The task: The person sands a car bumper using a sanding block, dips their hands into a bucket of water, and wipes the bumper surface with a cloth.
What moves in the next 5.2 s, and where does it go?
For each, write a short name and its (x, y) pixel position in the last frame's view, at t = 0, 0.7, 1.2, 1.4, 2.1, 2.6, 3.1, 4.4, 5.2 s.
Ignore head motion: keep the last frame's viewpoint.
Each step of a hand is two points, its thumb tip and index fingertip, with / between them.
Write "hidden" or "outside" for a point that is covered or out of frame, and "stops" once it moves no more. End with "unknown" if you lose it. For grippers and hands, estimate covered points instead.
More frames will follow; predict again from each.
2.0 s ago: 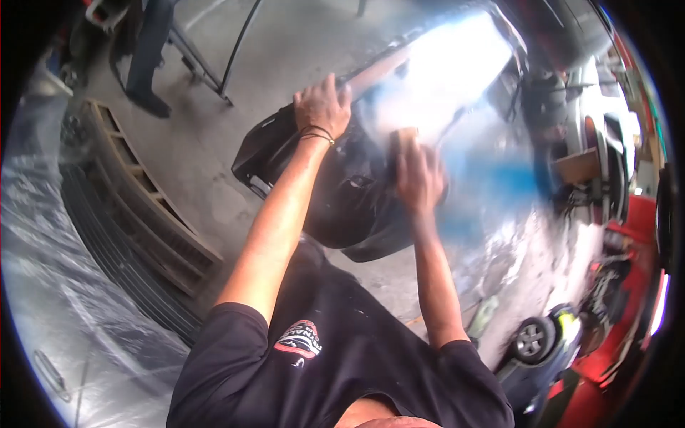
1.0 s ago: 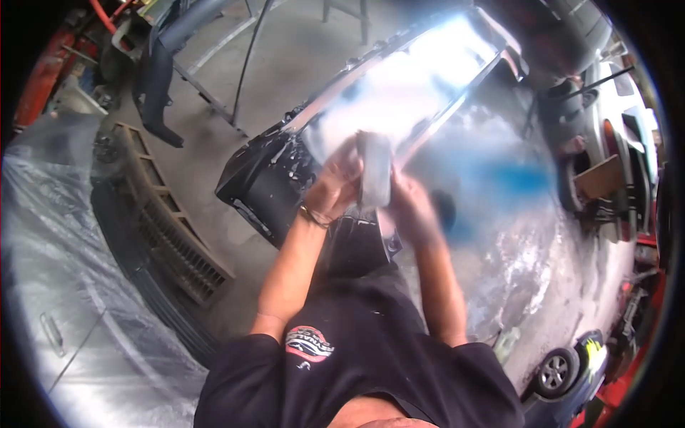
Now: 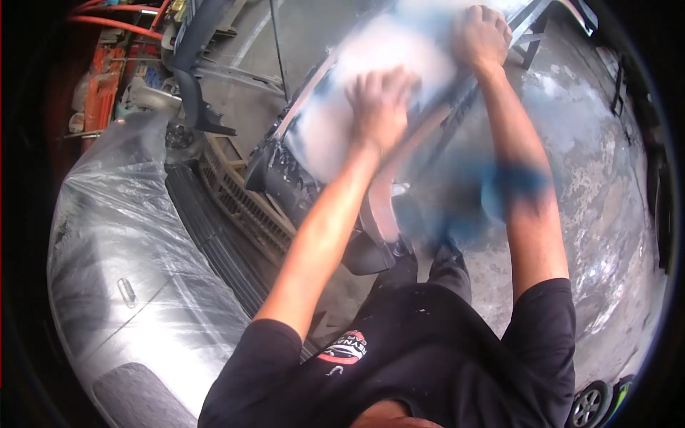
sanding block: (387, 86) (354, 139) (329, 166) (331, 147) (299, 159) (313, 127) (345, 114) (421, 78) (397, 91)
black car bumper with filler patches: (433, 45) (421, 42) (406, 51) (397, 63) (401, 66) (405, 63) (395, 62) (447, 21) (420, 44)
left hand: (407, 93)/(407, 72) (376, 146)/(377, 122) (346, 169)/(348, 153) (347, 151)/(347, 131) (313, 163)/(313, 144) (327, 133)/(330, 115) (361, 120)/(365, 104) (441, 89)/(446, 63) (418, 90)/(419, 75)
right hand: (458, 23)/(475, 11) (456, 17)/(473, 5) (456, 22)/(475, 12) (436, 36)/(460, 17) (438, 34)/(464, 15) (443, 30)/(461, 14) (431, 34)/(450, 19) outside outside

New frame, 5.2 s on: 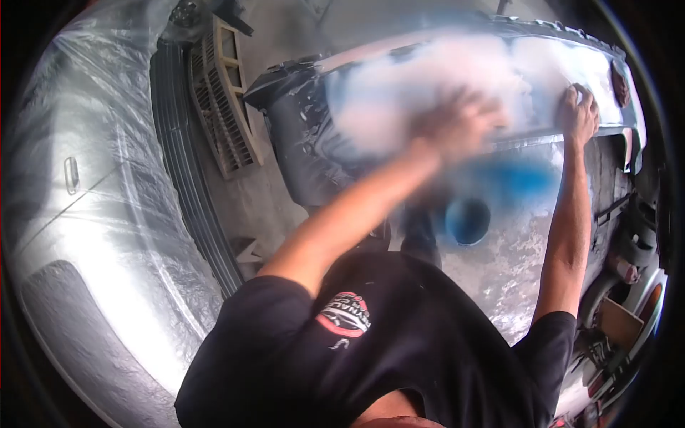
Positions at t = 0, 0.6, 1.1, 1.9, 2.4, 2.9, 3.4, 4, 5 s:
sanding block: (473, 113) (437, 95) (387, 94) (387, 76) (402, 87) (374, 131) (394, 91) (505, 199) (570, 211)
black car bumper with filler patches: (508, 83) (504, 83) (503, 82) (502, 81) (503, 80) (500, 83) (497, 79) (498, 69) (498, 69)
left hand: (491, 128)/(501, 118) (440, 107)/(457, 99) (386, 115)/(409, 103) (389, 98)/(414, 84) (403, 101)/(425, 86) (385, 151)/(400, 129) (407, 91)/(409, 76) (496, 197)/(489, 162) (569, 232)/(584, 179)

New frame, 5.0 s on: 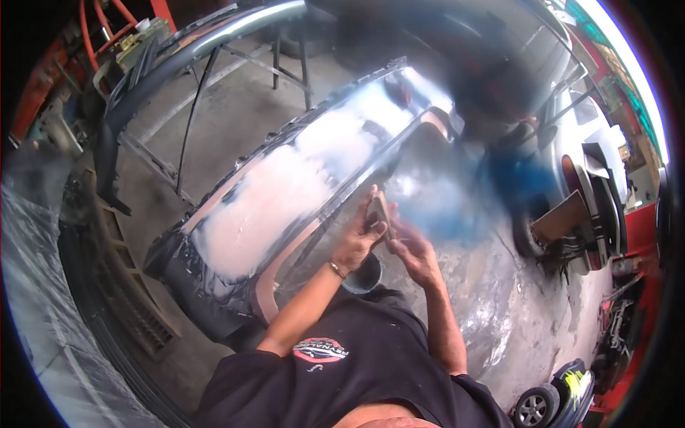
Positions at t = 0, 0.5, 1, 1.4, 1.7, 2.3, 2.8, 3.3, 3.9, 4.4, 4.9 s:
sanding block: (380, 214) (465, 170) (453, 210) (392, 261) (363, 266) (356, 276) (344, 292) (344, 240) (343, 165) (301, 190) (262, 185)
pink cloth: hidden hidden hidden hidden hidden hidden (366, 278) (335, 131) (268, 170) (212, 291) (210, 289)
black car bumper with filler patches: (310, 166) (310, 166) (310, 166) (310, 166) (310, 166) (310, 166) (310, 166) (310, 166) (310, 166) (299, 155) (300, 145)
left hand: (386, 225)/(373, 187) (449, 128)/(438, 106) (430, 127)/(428, 122) (380, 275)/(378, 278) (364, 275)/(361, 277) (351, 272)/(345, 275) (354, 283)/(352, 273) (342, 129)/(337, 131) (273, 163)/(264, 163) (216, 283)/(207, 293) (213, 280)/(209, 290)
right hand: (392, 245)/(394, 222) (469, 177)/(466, 175) (454, 208)/(452, 204) (390, 260)/(388, 259) (365, 269)/(362, 265) (354, 264)/(350, 262) (350, 288)/(338, 284) (346, 151)/(338, 141) (348, 168)/(336, 164) (313, 182)/(297, 184) (275, 184)/(264, 181)

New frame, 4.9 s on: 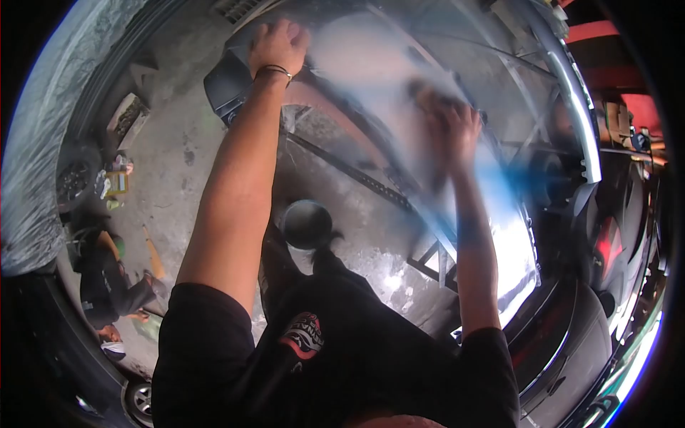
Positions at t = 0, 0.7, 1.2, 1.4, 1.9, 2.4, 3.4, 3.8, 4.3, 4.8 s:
sanding block: (433, 102) (384, 74) (366, 61) (352, 82) (351, 50) (332, 55) (315, 58) (319, 40) (332, 24) (357, 27)
pink cloth: (293, 34) (291, 33) (291, 33) (293, 32) (288, 33) (280, 31) stops
black car bumper with filler patches: (460, 160) (457, 146) (460, 146) (462, 143) (459, 141) (451, 129) (441, 122) (437, 112) (436, 108) (444, 114)
left hand: (304, 37)/(292, 33) (303, 33)/(293, 31) (302, 34)/(286, 27) (301, 33)/(293, 33) (295, 33)/(290, 32) (289, 31)/(283, 29) (279, 23)/(272, 27) (277, 25)/(271, 30) (281, 29)/(272, 28) (282, 30)/(273, 24)
right hand: (434, 118)/(438, 104) (384, 87)/(390, 73) (370, 73)/(371, 58) (354, 97)/(353, 80) (350, 61)/(353, 44) (333, 68)/(319, 46) (315, 71)/(303, 55) (320, 45)/(314, 30) (333, 26)/(330, 9) (349, 30)/(346, 10)

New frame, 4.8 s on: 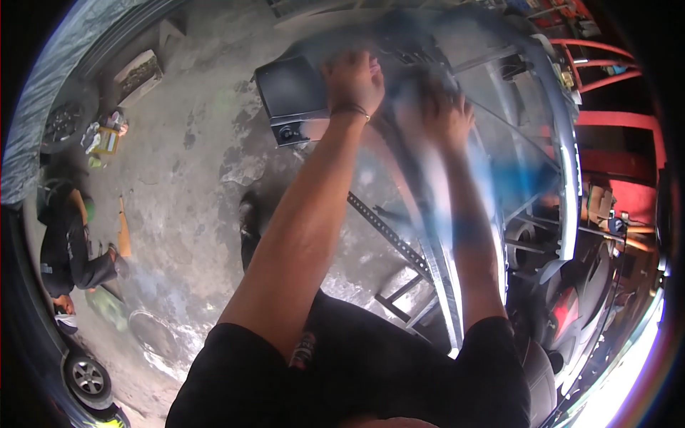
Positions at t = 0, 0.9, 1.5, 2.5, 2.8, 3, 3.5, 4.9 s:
sanding block: (439, 96) (446, 82) (416, 130) (409, 99) (407, 118) (410, 121) (430, 168) (446, 170)
black car bumper with filler patches: (466, 187) (465, 193) (466, 200) (462, 197) (464, 200) (467, 205) (470, 210) (477, 222)
right hand: (430, 96)/(436, 75) (433, 89)/(432, 70) (401, 138)/(403, 117) (404, 103)/(401, 86) (406, 129)/(400, 111) (400, 132)/(396, 114) (422, 171)/(422, 156) (439, 184)/(440, 162)

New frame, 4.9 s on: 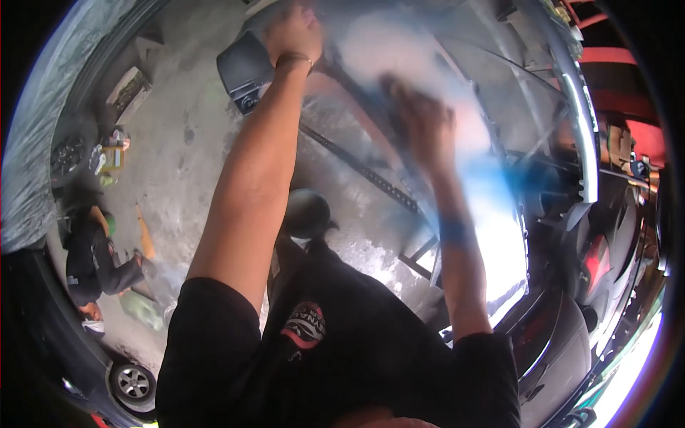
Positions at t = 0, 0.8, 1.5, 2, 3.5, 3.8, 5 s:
sanding block: (407, 96) (437, 111) (427, 93) (410, 58) (373, 62) (364, 60) (348, 49)
black car bumper with filler patches: (469, 155) (468, 168) (469, 168) (470, 167) (449, 131) (450, 132) (435, 110)
right hand: (402, 113)/(397, 89) (430, 124)/(433, 100) (427, 108)/(426, 87) (405, 68)/(406, 46) (374, 69)/(367, 50) (360, 59)/(355, 40) (352, 63)/(347, 44)

